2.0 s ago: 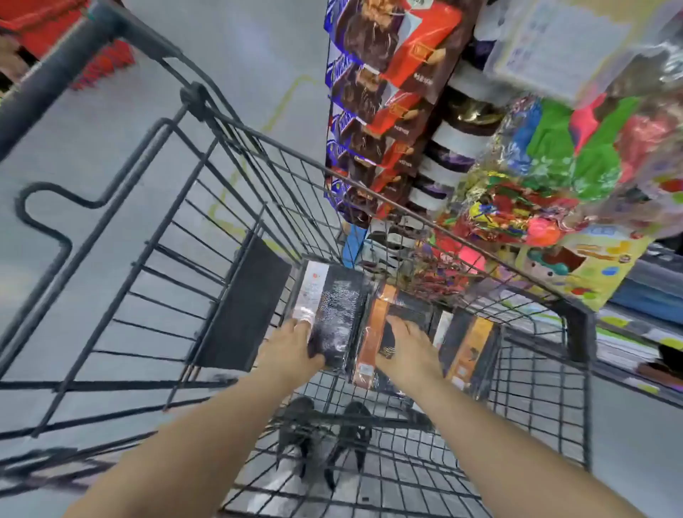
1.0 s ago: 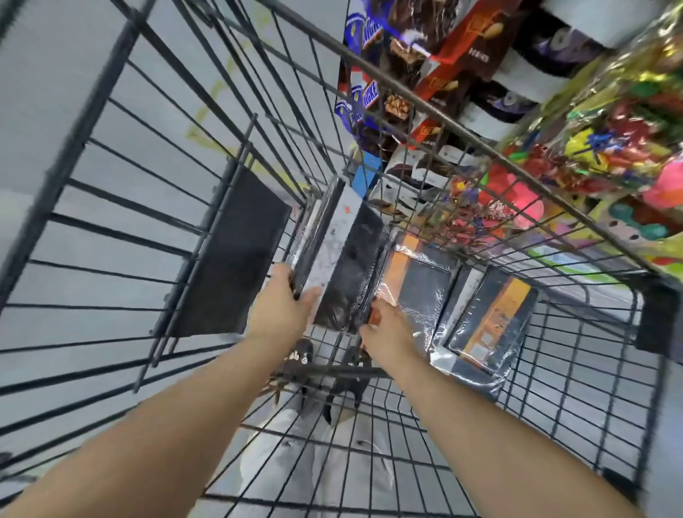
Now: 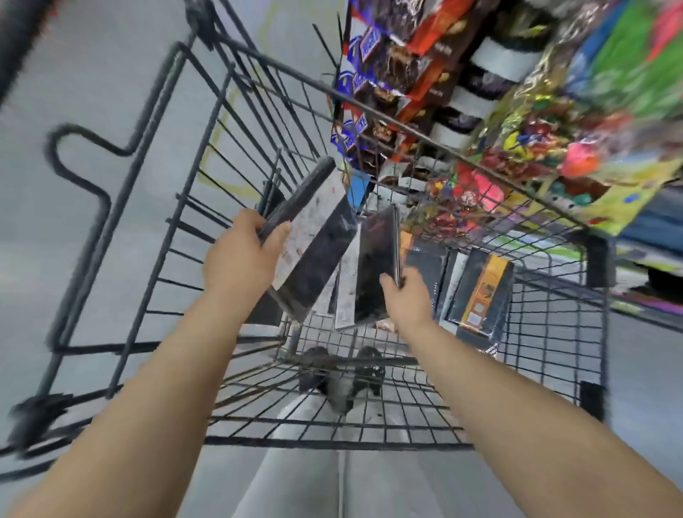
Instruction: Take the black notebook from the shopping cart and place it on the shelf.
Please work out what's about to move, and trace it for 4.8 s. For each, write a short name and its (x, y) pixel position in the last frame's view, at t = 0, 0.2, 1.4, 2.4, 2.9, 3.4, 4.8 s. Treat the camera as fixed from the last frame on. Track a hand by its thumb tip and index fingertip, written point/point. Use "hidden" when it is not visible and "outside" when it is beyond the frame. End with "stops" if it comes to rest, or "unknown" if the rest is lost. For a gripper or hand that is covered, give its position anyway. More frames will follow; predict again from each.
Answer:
black notebook with white band: (313, 239) (348, 236) outside outside outside outside outside
black notebook with white band: (368, 267) (446, 277) outside outside outside outside hidden
left hand: (285, 218)/(259, 224) (300, 211)/(278, 232) outside outside/(671, 271) outside outside outside
right hand: (386, 270)/(395, 270) (459, 283)/(469, 290) outside outside outside outside outside

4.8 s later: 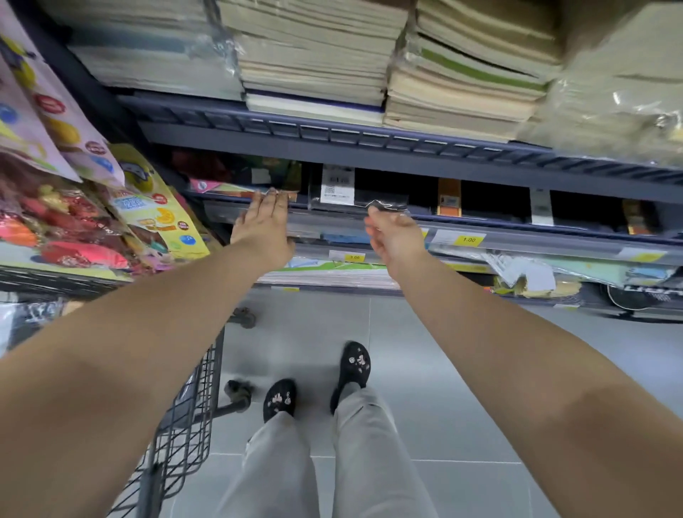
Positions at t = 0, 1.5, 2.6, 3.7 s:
black notebook with white band: (361, 192) (364, 175) stops
black notebook with white band: (27, 323) (27, 323) (27, 323) (25, 353)
left hand: (290, 236)/(279, 189) outside outside (8, 412)/outside
right hand: (369, 208)/(374, 217) outside/(129, 488) outside (2, 444)/(26, 423)

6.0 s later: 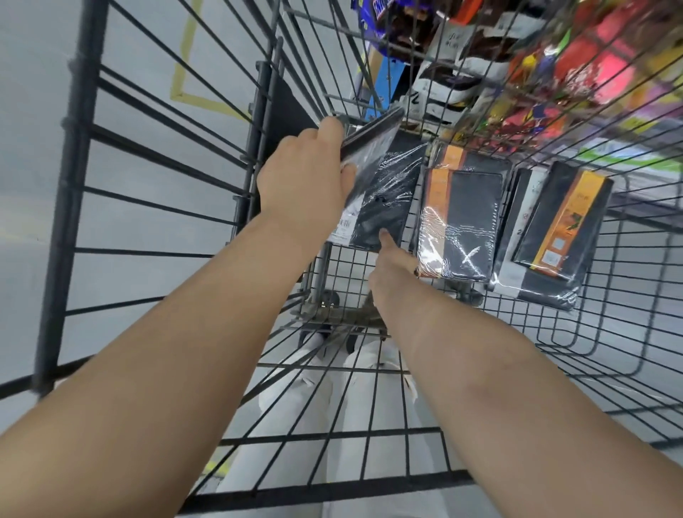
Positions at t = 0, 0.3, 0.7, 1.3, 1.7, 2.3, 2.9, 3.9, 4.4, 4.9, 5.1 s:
black notebook with white band: (365, 150) (365, 135) (396, 218) outside outside outside outside outside outside outside outside
black notebook with white band: (382, 198) (374, 197) (535, 314) hidden hidden outside outside outside outside hidden hidden
left hand: (350, 154)/(330, 133) (353, 144)/(330, 130) (402, 128)/(361, 111) unknown
right hand: (381, 229)/(396, 236) (381, 224)/(387, 229) (574, 271)/(574, 294) unknown

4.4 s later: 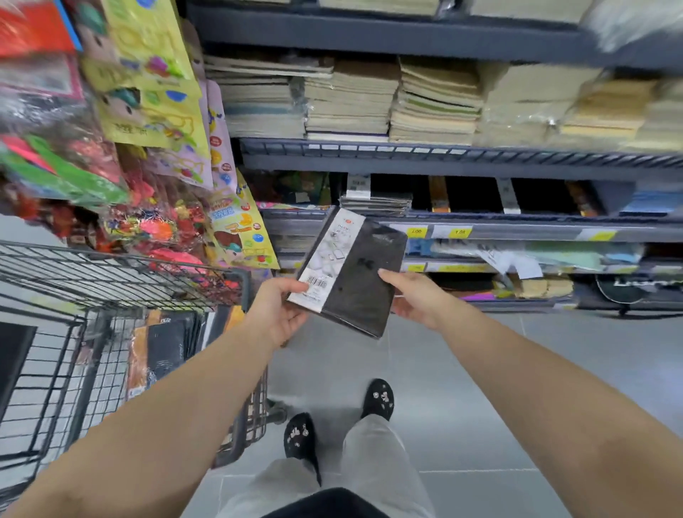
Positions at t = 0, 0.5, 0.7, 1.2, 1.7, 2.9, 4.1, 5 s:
black notebook with white band: (349, 271) (382, 216) (383, 209) (388, 200) (377, 191) (378, 185) stops
left hand: (308, 293)/(314, 283) (350, 228)/(355, 234) (316, 232)/(311, 239) (320, 238)/(314, 207) (314, 239)/(312, 209) (202, 440)/(192, 378) (25, 410)/(34, 365) (140, 372)/(128, 376)
right hand: (376, 273)/(371, 280) (400, 240)/(395, 241) (401, 231)/(406, 233) (397, 223)/(403, 224) (384, 199)/(389, 204) (288, 398)/(276, 334) (124, 393)/(134, 347) (170, 376)/(187, 350)

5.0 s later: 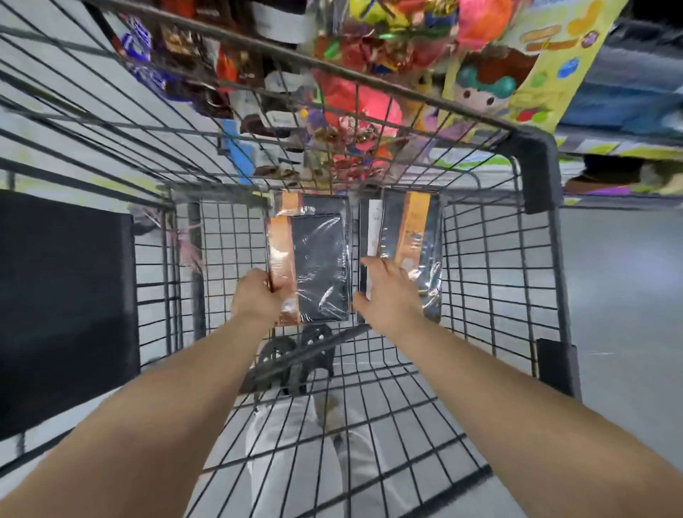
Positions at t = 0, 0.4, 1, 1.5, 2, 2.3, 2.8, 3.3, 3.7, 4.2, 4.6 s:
black notebook with orange band: (309, 267) (236, 244) (210, 249) (228, 220) outside outside outside outside outside outside outside
black notebook with orange band: hidden (302, 247) (286, 258) (584, 482) hidden hidden outside outside outside outside outside
left hand: (292, 281)/(277, 287) (225, 258)/(207, 253) (198, 257)/(174, 255) (175, 206)/(143, 202) outside outside outside outside outside outside outside
right hand: (357, 292)/(363, 255) (320, 292)/(343, 269) (301, 272)/(331, 267) (466, 294)/(488, 299) outside outside outside outside outside outside outside

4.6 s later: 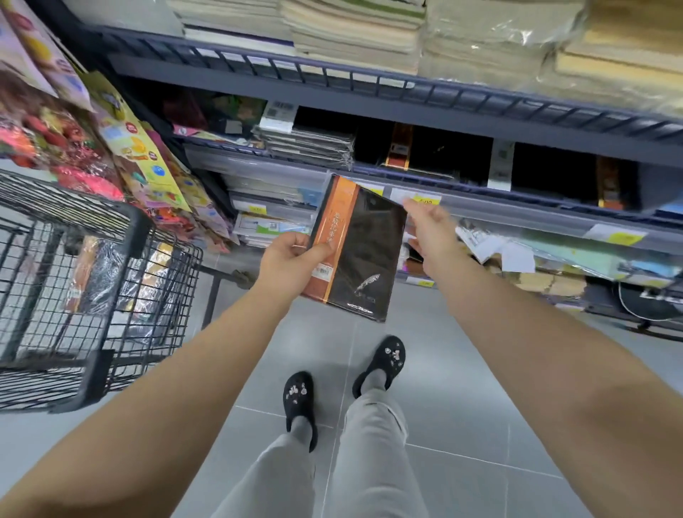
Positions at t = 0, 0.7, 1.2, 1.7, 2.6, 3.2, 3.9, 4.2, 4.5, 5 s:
black notebook with orange band: (355, 248) (432, 190) (434, 168) (439, 154) (431, 162) (431, 162) hidden hidden hidden hidden
left hand: (331, 243)/(318, 249) (367, 201)/(373, 193) (371, 211)/(373, 167) (363, 216)/(372, 172) (221, 296)/(197, 209) outside outside outside outside outside
right hand: (401, 199)/(407, 214) (447, 219)/(447, 231) (438, 202)/(431, 209) (439, 164)/(438, 173) (313, 300)/(331, 212) (109, 486)/(61, 403) outside outside outside (15, 300)/(57, 267)

